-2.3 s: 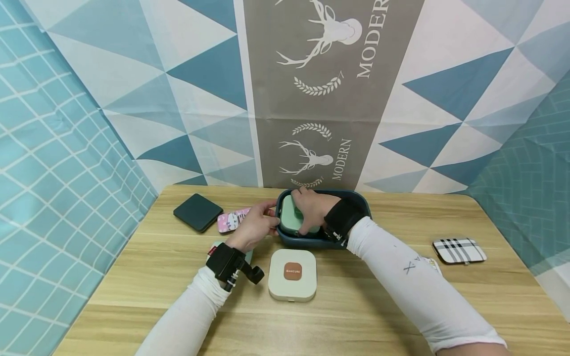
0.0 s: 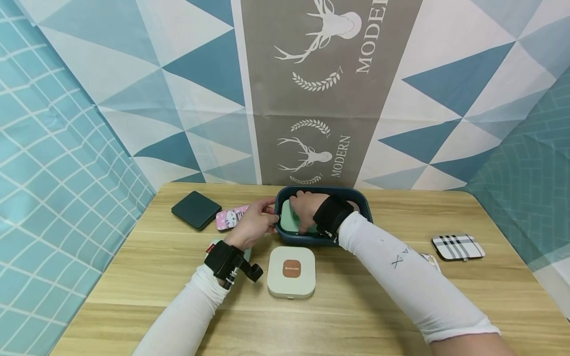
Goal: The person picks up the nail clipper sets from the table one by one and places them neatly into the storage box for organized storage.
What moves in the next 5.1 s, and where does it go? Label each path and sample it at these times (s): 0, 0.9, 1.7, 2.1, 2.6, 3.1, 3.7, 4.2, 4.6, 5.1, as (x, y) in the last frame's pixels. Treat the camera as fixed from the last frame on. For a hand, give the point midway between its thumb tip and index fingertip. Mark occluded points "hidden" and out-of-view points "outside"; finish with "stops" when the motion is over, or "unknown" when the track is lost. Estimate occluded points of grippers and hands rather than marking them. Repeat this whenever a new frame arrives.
right hand: (290, 218) (290, 217) (295, 208) (299, 204) (302, 203) (309, 204) (325, 201) (335, 203) (342, 205) (348, 209)

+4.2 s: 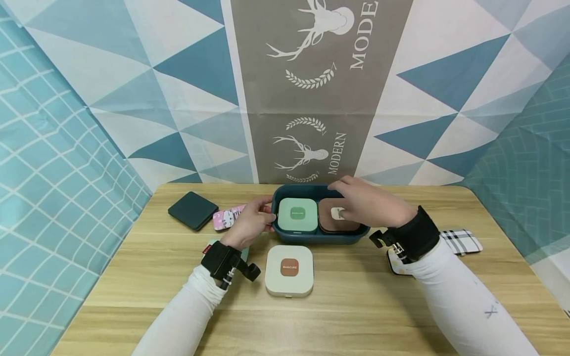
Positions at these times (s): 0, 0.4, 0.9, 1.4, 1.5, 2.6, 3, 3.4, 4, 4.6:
right hand: (331, 201) (338, 203) (345, 207) (355, 210) (356, 210) (380, 216) (391, 219) (403, 220) (429, 225) (441, 238)

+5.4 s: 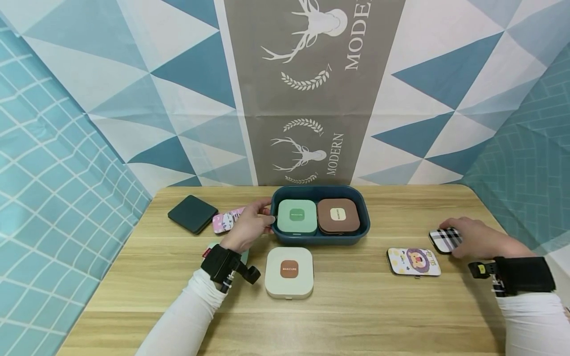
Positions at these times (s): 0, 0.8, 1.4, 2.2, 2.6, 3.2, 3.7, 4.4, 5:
black and white plaid manicure case: (450, 239) (448, 236) (445, 236) (444, 229) (442, 225) (442, 220) (438, 217) (433, 213) (428, 209)
right hand: (449, 242) (446, 241) (441, 239) (440, 232) (438, 226) (436, 221) (434, 217) (429, 213) (424, 210)

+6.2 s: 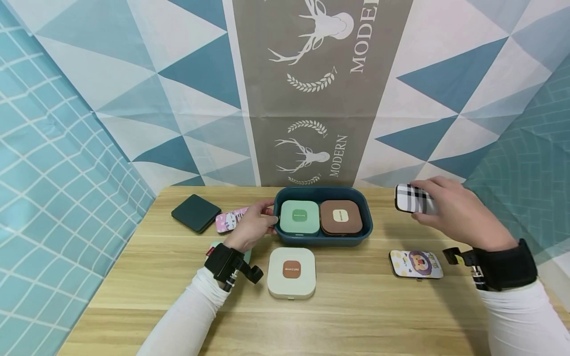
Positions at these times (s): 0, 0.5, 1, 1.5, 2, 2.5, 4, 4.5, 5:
black and white plaid manicure case: (419, 200) (410, 197) (398, 196) (388, 192) (378, 191) (368, 189) (345, 192) (340, 194) (337, 198)
right hand: (412, 201) (402, 199) (390, 196) (378, 194) (368, 192) (360, 190) (337, 193) (332, 196) (330, 199)

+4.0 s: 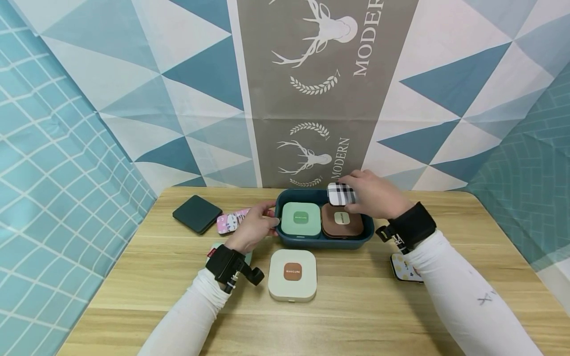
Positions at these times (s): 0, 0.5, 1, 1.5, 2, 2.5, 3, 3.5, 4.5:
black and white plaid manicure case: (346, 195) (342, 197) (339, 200) (337, 202) (336, 203) stops
right hand: (339, 195) (334, 198) (332, 201) (331, 202) (330, 205) (330, 209) stops

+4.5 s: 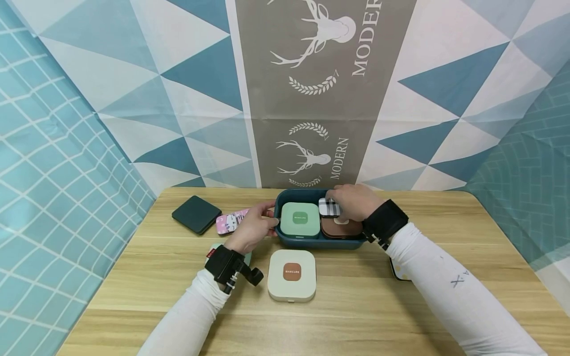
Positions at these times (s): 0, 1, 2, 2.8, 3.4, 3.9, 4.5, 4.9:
right hand: (329, 212) (337, 210) (352, 211) (377, 220) (390, 234) (394, 245) (400, 263) (402, 270)

